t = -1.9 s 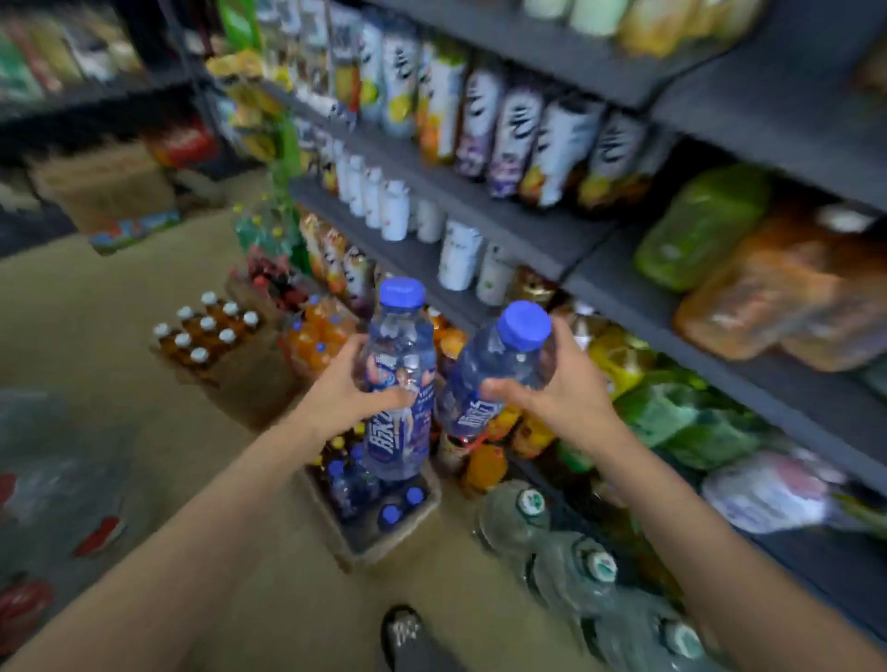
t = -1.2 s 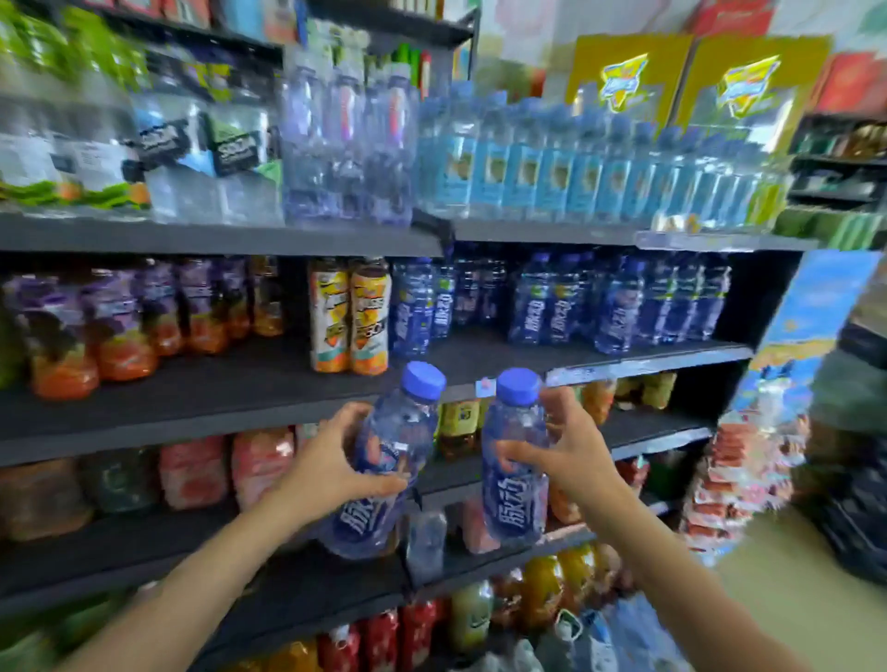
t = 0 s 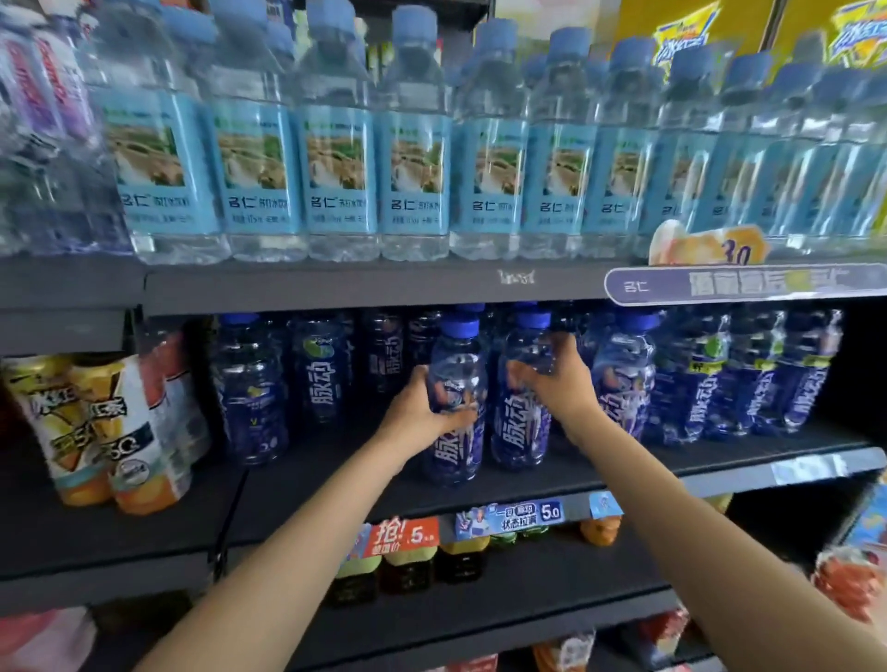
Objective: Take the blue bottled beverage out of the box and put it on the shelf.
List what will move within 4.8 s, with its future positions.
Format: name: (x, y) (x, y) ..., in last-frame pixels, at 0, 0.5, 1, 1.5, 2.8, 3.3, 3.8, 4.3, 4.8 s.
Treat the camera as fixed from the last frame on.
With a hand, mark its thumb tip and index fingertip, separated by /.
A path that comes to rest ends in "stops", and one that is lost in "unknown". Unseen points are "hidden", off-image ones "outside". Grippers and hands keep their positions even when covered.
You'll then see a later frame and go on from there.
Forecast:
blue drink bottle: (455, 398) (472, 391) stops
left hand: (475, 413)/(445, 384) (429, 446)/(396, 409) outside unknown
right hand: (509, 360)/(540, 336) (494, 402)/(493, 354) outside unknown

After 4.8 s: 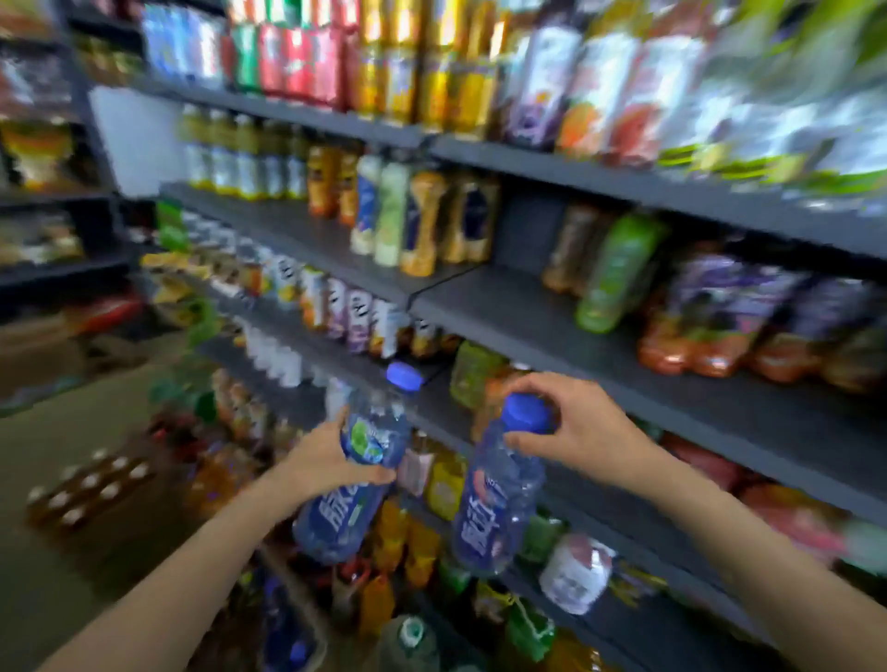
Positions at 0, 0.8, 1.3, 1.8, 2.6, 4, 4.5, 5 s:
blue drink bottle with lime label: (356, 467) outside outside outside outside hidden hidden hidden
blue drink bottle: (499, 485) outside outside outside outside hidden hidden hidden
blue drink bottle: outside outside outside outside outside outside (265, 670) (194, 614)
left hand: (403, 487)/(380, 432) outside outside outside outside outside outside (205, 637)/(198, 614)
right hand: (499, 447)/(496, 405) outside outside outside outside (295, 632)/(295, 629) outside/(261, 659) (186, 598)/(193, 585)

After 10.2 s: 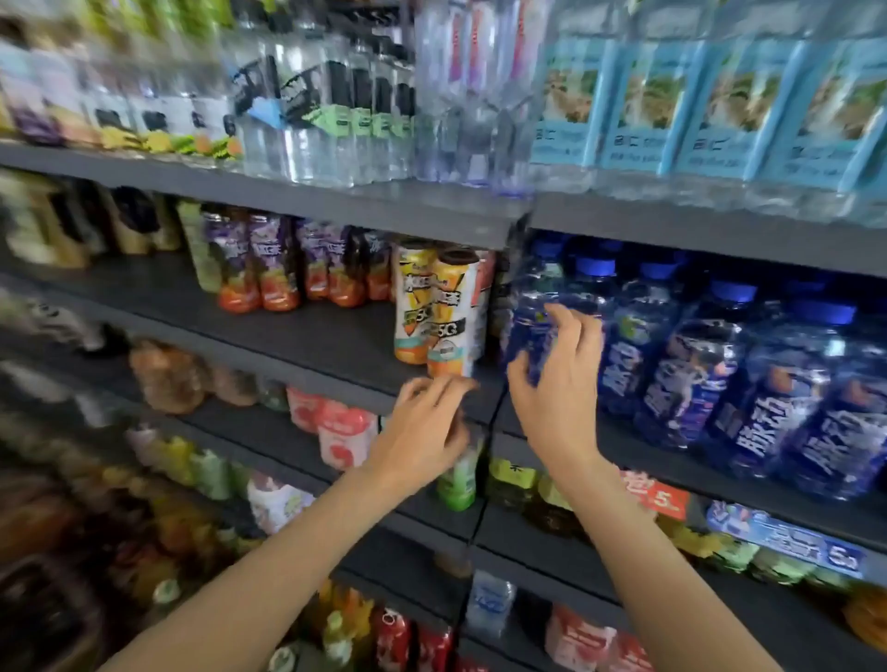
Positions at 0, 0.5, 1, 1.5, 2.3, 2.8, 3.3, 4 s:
blue drink bottle with lemon label: hidden hidden (55, 622) (55, 622) outside outside (82, 343) (649, 381)
left hand: (461, 421)/(476, 387) outside outside outside outside outside outside/(87, 319) (490, 376)/(501, 341)
right hand: (523, 355)/(549, 306) outside outside outside outside outside outside/(54, 345) (564, 410)/(633, 397)

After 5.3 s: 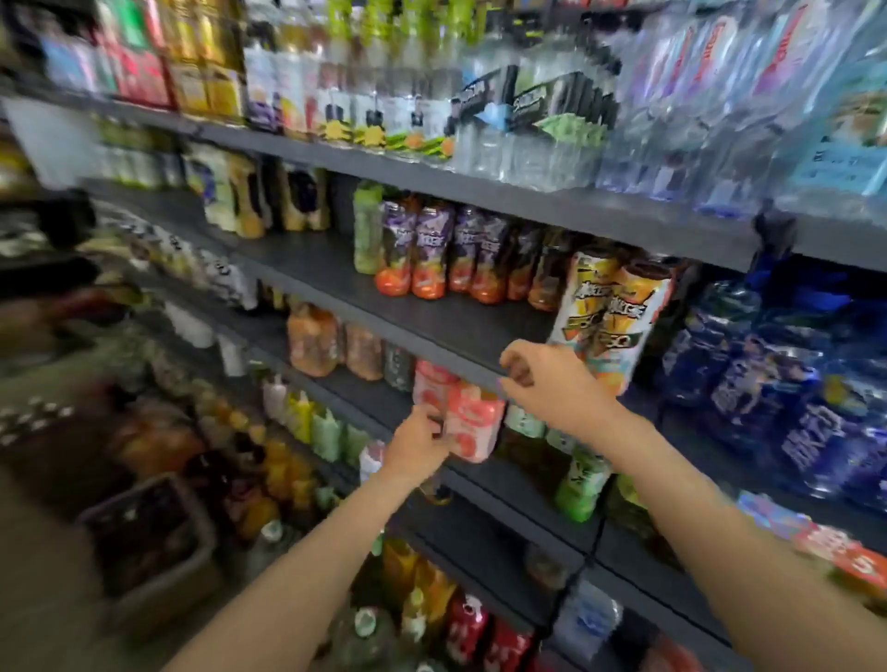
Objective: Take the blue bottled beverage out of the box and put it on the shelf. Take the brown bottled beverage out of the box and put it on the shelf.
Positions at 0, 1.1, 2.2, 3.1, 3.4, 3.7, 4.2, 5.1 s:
brown tea bottle with yellow cap: (123, 523) (123, 523) (74, 521) (35, 470) outside outside (37, 190) (221, 201)
brown tea bottle with yellow cap: (157, 536) (157, 536) (157, 536) (105, 477) (39, 318) (25, 243) (165, 194) (331, 237)
left hand: (451, 437)/(440, 419) outside (72, 513)/(71, 515) (47, 460)/(35, 459) outside outside (47, 210)/(50, 182) (237, 233)/(245, 200)
right hand: (498, 378)/(500, 365) (112, 456)/(123, 455) (69, 473)/(69, 471) (102, 466)/(99, 462) (7, 322)/(25, 301) outside/(7, 220) (134, 200)/(155, 180) (306, 242)/(329, 229)

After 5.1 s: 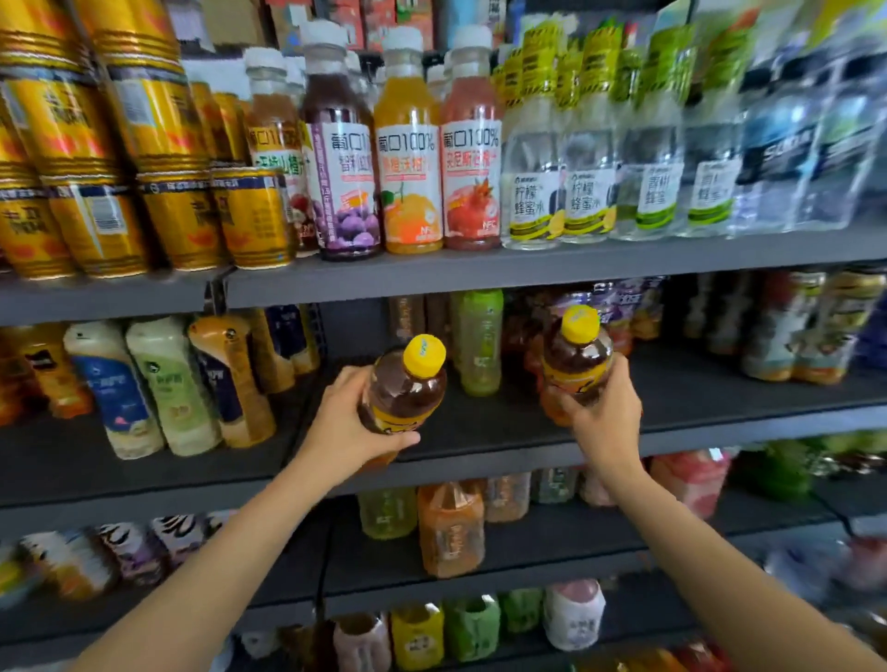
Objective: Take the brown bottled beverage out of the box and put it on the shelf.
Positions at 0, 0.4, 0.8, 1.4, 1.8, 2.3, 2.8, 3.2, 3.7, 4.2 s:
brown tea bottle with yellow cap: (398, 399) (555, 380) (657, 353) (699, 338) (738, 318) (743, 295) (748, 304) (748, 304) hidden hidden
brown tea bottle with yellow cap: (574, 366) (663, 339) (626, 325) (689, 308) (647, 323) (627, 323) (651, 327) (706, 319) hidden hidden
left hand: (418, 437)/(395, 377) (556, 419)/(522, 355) (633, 393)/(598, 341) (670, 345)/(631, 321) (656, 342)/(619, 326) (646, 350)/(608, 330) (632, 378)/(622, 352) (646, 385)/(639, 359) outside outside
right hand: (550, 389)/(583, 356) (649, 349)/(681, 336) (624, 332)/(643, 315) (633, 373)/(641, 346) (681, 341)/(703, 323) (682, 317)/(701, 301) (646, 328)/(661, 321) (703, 326)/(727, 312) (419, 563)/(404, 539) outside

